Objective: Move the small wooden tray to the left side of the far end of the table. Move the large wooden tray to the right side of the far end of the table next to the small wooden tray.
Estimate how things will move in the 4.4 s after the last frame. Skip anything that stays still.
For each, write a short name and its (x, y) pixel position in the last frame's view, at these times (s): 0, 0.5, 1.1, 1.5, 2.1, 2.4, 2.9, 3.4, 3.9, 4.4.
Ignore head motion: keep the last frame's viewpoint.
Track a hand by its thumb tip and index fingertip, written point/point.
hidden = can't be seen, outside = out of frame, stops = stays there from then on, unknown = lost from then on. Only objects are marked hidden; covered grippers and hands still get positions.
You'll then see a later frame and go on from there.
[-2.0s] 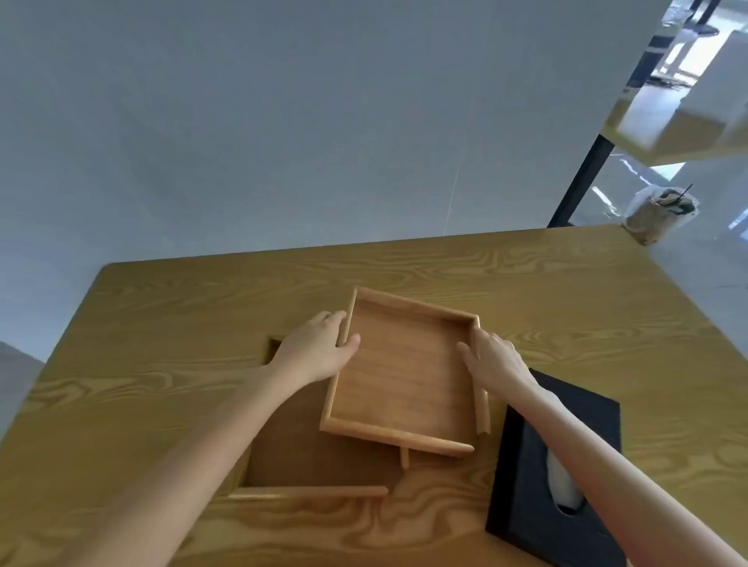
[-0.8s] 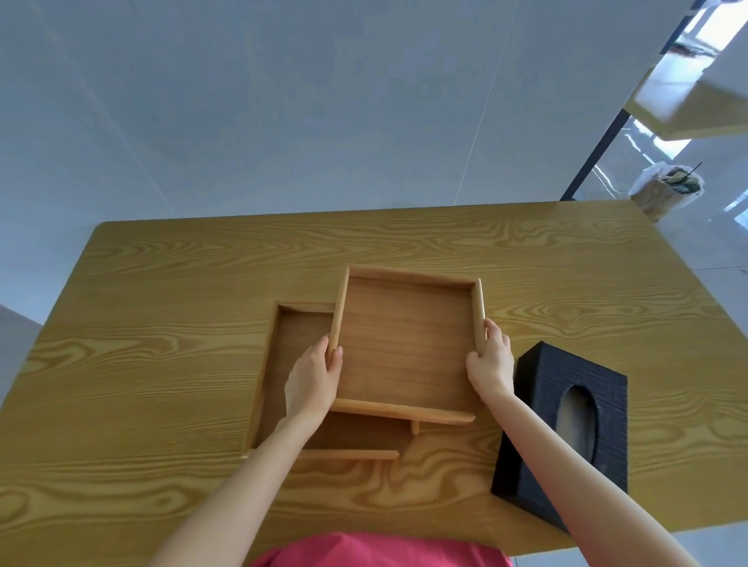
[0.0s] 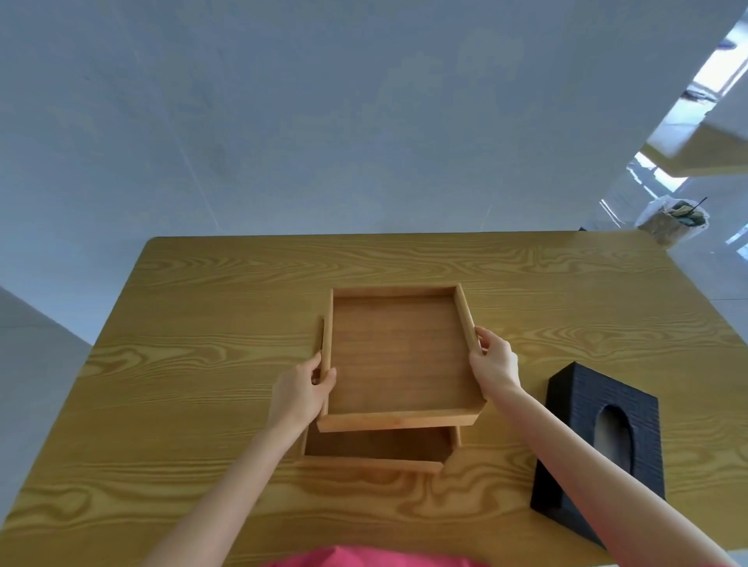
small wooden tray: (399, 357) (316, 315) (262, 283) (274, 287) (311, 273) (321, 277) (323, 277) (332, 277) (329, 270) (328, 271)
large wooden tray: (380, 442) (380, 442) (380, 442) (380, 442) (380, 442) (380, 442) (380, 442) (380, 442) (380, 442) (373, 384)
left hand: (335, 362)/(317, 342) (238, 310)/(226, 300) (189, 274)/(180, 269) (209, 280)/(201, 276) (251, 268)/(242, 263) (264, 277)/(252, 270) (265, 279)/(253, 271) (274, 276)/(264, 269) (287, 289)/(271, 272) (324, 364)/(310, 348)
right hand: (481, 348)/(478, 326) (382, 300)/(382, 282) (319, 270)/(325, 253) (327, 276)/(334, 260) (362, 265)/(368, 250) (369, 271)/(374, 255) (371, 270)/(376, 254) (382, 270)/(386, 255) (381, 288)/(391, 268) (433, 359)/(454, 335)

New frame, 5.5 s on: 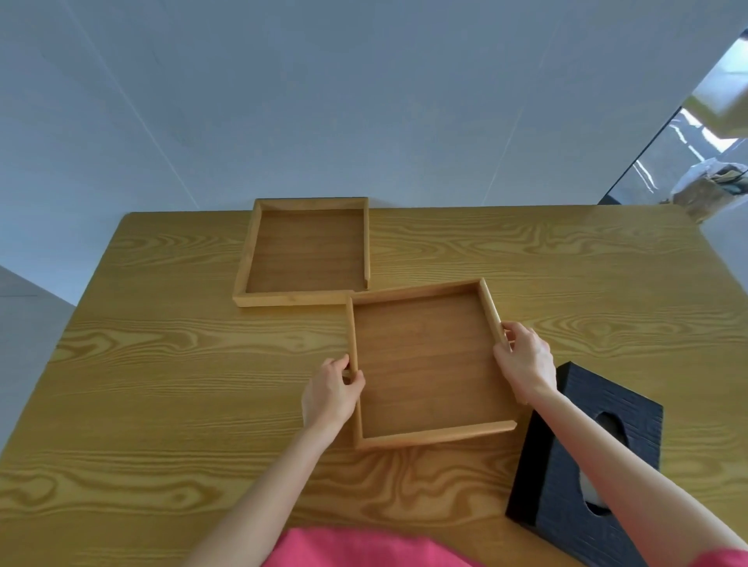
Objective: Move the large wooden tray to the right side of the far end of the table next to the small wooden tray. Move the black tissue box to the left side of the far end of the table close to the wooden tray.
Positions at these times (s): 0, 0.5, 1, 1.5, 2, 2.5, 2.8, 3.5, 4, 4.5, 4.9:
large wooden tray: (428, 364) (445, 332) (435, 322) (439, 317) (437, 306) (432, 261) (427, 250) stops
left hand: (361, 364)/(345, 349) (385, 321)/(371, 305) (379, 318)/(363, 300) (421, 381)/(418, 343) (417, 372)/(421, 328) (424, 314)/(415, 283) (421, 300)/(412, 270) (413, 300)/(403, 271) (401, 341)/(391, 308) (387, 399)/(377, 352) (453, 429)/(440, 383)
right hand: (503, 342)/(504, 320) (521, 319)/(523, 301) (502, 308)/(509, 291) (442, 381)/(446, 336) (454, 377)/(451, 341) (444, 311)/(441, 281) (438, 297)/(437, 267) (437, 296)/(436, 265) (433, 339)/(438, 300) (445, 397)/(459, 351) (524, 429)/(536, 383)

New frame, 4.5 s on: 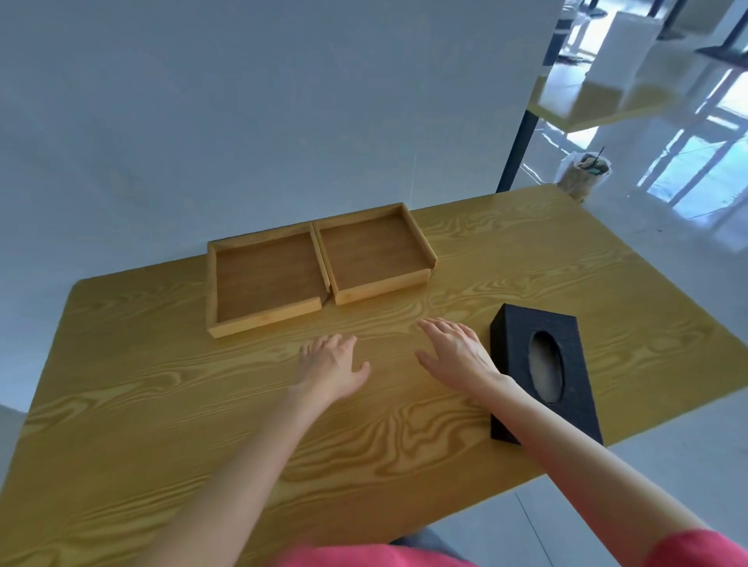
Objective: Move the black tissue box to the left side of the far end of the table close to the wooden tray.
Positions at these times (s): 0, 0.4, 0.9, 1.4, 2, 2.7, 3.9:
black tissue box: (543, 372) (543, 372) (529, 377) (495, 381) (463, 370) (436, 374) (221, 380)
left hand: (371, 361)/(353, 331) (428, 365)/(409, 339) (535, 379)/(493, 351) (495, 370)/(472, 331) (444, 377)/(401, 361) (401, 386)/(384, 389) (124, 392)/(131, 391)
right hand: (415, 345)/(417, 310) (479, 350)/(479, 316) (553, 339)/(541, 300) (530, 337)/(524, 311) (514, 344)/(516, 324) (490, 350)/(488, 339) (248, 365)/(267, 348)

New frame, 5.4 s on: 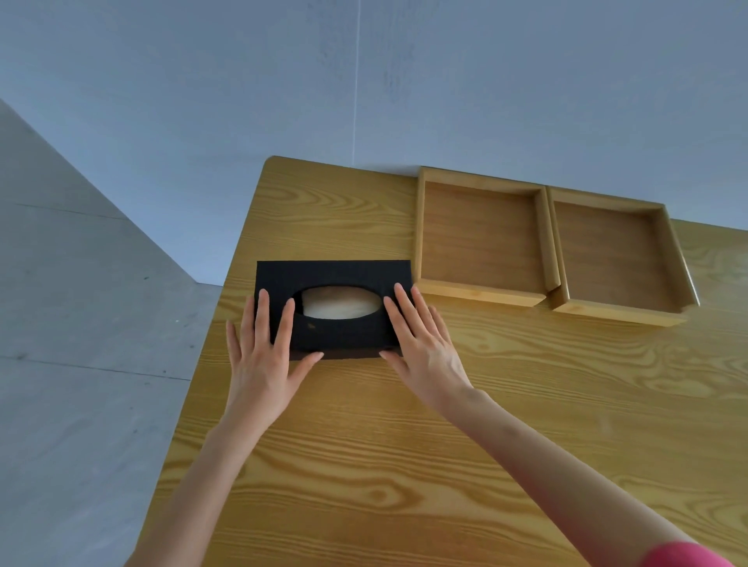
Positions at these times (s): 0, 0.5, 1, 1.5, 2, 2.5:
black tissue box: (337, 306) (327, 249) (322, 205) (320, 172) (322, 170) (323, 166)
left hand: (322, 340)/(290, 307) (309, 288)/(281, 245) (306, 225)/(279, 202) (298, 204)/(277, 161) (299, 200)/(276, 153) (311, 190)/(291, 142)
right hand: (384, 351)/(390, 298) (369, 297)/(377, 246) (360, 256)/(369, 211) (352, 206)/(361, 162) (351, 204)/(362, 160) (375, 209)/(378, 161)

